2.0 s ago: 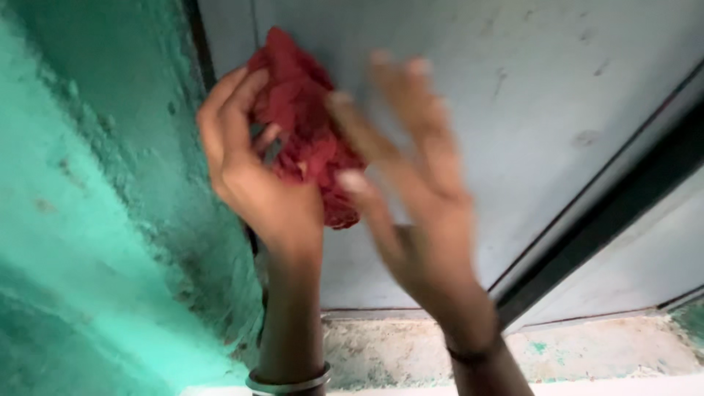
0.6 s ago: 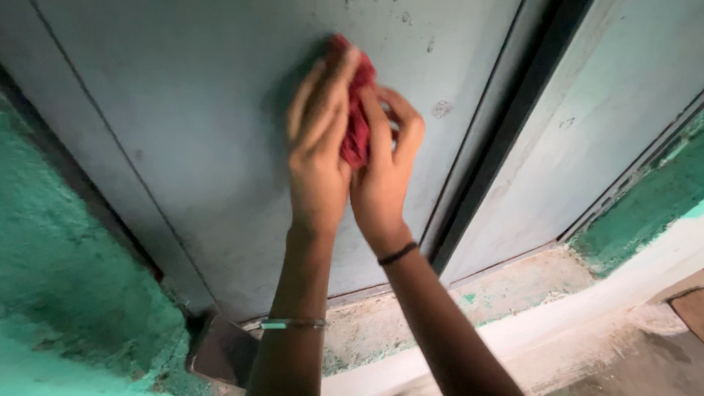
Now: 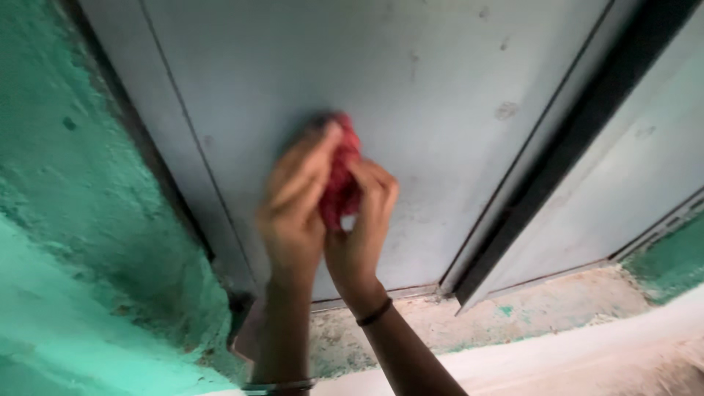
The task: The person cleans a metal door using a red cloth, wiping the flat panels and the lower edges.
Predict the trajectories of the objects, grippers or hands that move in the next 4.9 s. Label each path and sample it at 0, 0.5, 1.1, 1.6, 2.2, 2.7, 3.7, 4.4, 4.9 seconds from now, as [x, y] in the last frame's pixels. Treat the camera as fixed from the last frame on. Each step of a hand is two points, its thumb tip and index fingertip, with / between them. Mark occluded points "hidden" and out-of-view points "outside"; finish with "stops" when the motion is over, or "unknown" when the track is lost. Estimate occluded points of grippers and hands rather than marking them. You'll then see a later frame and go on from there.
red cloth: [340, 171] [188, 165] [140, 43] outside outside [536, 3] [355, 77] [260, 146] [428, 128]
left hand: [318, 165]/[329, 141] [175, 185]/[143, 155] [179, 46]/[82, 0] outside outside outside [340, 62]/[351, 28] [253, 156]/[215, 127] [419, 123]/[423, 90]
right hand: [334, 199]/[351, 163] [206, 201]/[179, 174] [177, 79]/[128, 29] outside outside [494, 60]/outside [347, 121]/[361, 64] [273, 183]/[257, 150] [426, 171]/[445, 121]

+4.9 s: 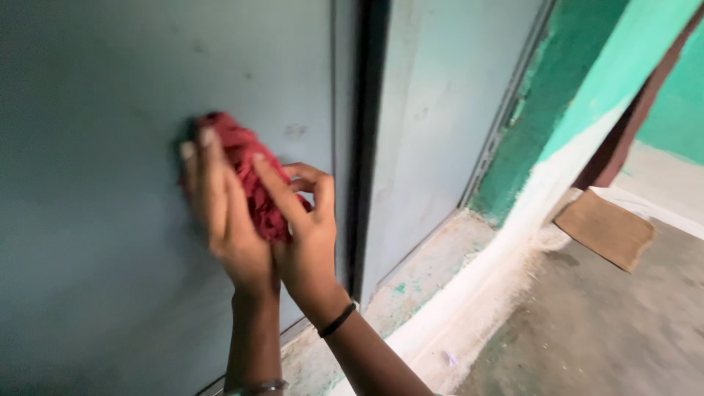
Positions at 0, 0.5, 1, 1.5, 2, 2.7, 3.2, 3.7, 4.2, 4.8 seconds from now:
red cloth: [249, 176] [323, 170] [333, 251] [315, 269] [174, 341] [209, 395] [241, 342] [205, 343] [219, 363] [338, 271]
left hand: [237, 175]/[223, 142] [329, 179]/[335, 154] [333, 260]/[339, 234] [303, 290]/[303, 259] [191, 360]/[143, 362] outside/[170, 394] [259, 344]/[246, 346] [208, 360]/[182, 359] [213, 385]/[211, 365] [344, 286]/[342, 274]
right hand: [270, 215]/[260, 165] [320, 213]/[334, 174] [326, 277]/[338, 245] [309, 299]/[320, 268] [197, 365]/[185, 333] outside [264, 347]/[252, 329] [214, 364]/[213, 339] [234, 368]/[234, 347] [334, 286]/[348, 277]

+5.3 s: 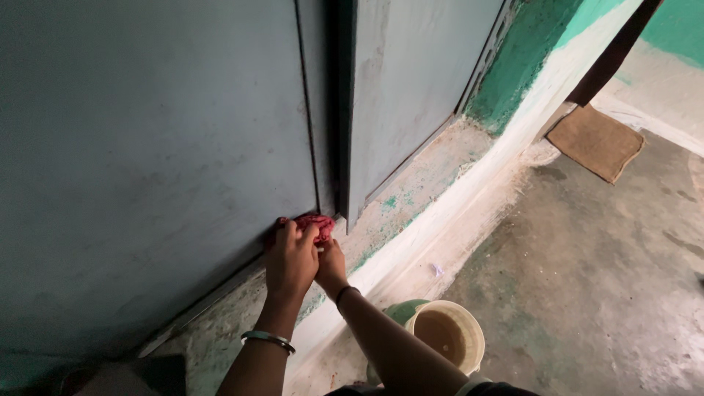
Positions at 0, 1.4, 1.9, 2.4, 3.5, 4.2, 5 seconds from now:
red cloth: [308, 230] [241, 232] [351, 158] [309, 56] [328, 250] [312, 96] outside
left hand: [311, 243]/[314, 230] [218, 241]/[227, 224] [318, 164]/[340, 145] [278, 86]/[274, 48] [320, 272]/[314, 247] [283, 113]/[275, 81] outside
right hand: [303, 251]/[316, 238] [241, 256]/[242, 213] [341, 198]/[372, 130] [282, 105]/[311, 37] [321, 257]/[338, 240] [298, 117]/[322, 57] outside

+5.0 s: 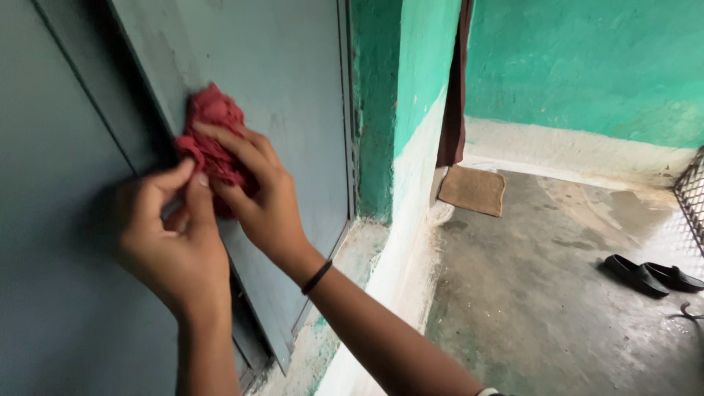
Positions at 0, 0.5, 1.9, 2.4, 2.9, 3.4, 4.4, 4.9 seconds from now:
red cloth: [213, 145] [281, 225] [367, 363] [390, 262] [388, 232] [294, 147] [341, 111] [363, 92]
left hand: [200, 175]/[193, 166] [272, 249]/[266, 239] [340, 363]/[332, 333] [368, 267]/[360, 249] [386, 218]/[365, 213] [330, 176]/[298, 156] [373, 134]/[351, 118] [389, 117]/[367, 102]
right hand: [214, 179]/[209, 131] [280, 254]/[274, 212] outside/[371, 347] [405, 288]/[402, 235] [388, 261]/[386, 215] [295, 177]/[294, 138] [345, 144]/[336, 120] [370, 117]/[366, 97]

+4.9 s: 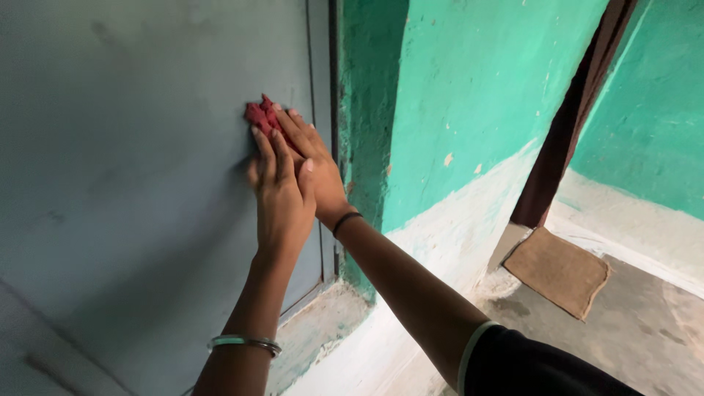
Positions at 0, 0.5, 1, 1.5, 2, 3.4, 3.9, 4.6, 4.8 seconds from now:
red cloth: [264, 118] [305, 123] [270, 162] [122, 221] [15, 296] [316, 182] [287, 252] [127, 365] [127, 377]
left hand: [309, 164]/[276, 133] [326, 169]/[309, 136] [271, 209]/[269, 176] [124, 278]/[120, 242] [26, 353]/[21, 325] [322, 215]/[315, 184] [288, 283]/[280, 253] outside/[114, 378] outside
right hand: [272, 160]/[267, 126] [301, 161]/[307, 128] [251, 200]/[265, 165] [115, 267]/[131, 218] [36, 348]/[74, 283] [315, 206]/[317, 178] [280, 271]/[290, 248] [135, 391]/[125, 357] outside/[124, 375]

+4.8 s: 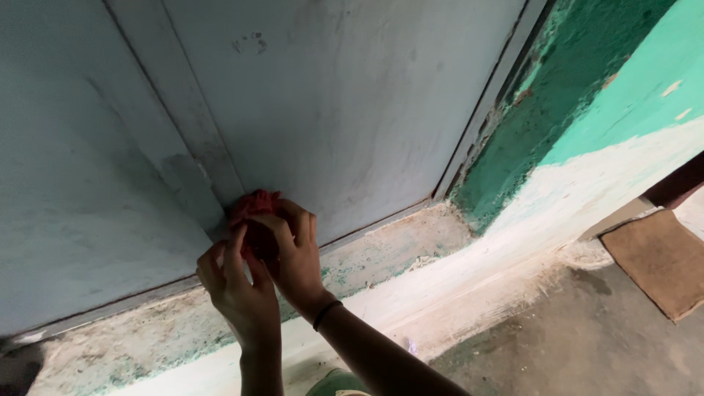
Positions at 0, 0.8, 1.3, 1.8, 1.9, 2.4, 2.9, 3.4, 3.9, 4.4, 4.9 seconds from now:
red cloth: [256, 218] [416, 178] [454, 168] [436, 210] [434, 211] [373, 235] [277, 307] [271, 283] [179, 176] outside hidden
left hand: [248, 253]/[239, 230] [413, 203]/[399, 173] [448, 200]/[446, 169] [424, 226]/[427, 205] [412, 235]/[424, 206] [361, 264]/[359, 232] [277, 340]/[260, 306] [266, 332]/[248, 291] [180, 240]/[101, 169] unknown
right hand: [250, 245]/[258, 215] [422, 190]/[421, 168] [449, 186]/[463, 166] [423, 219]/[445, 208] [422, 222]/[445, 208] [363, 251]/[380, 229] [266, 323]/[284, 295] [268, 291]/[287, 271] [173, 211]/[203, 142] outside unknown

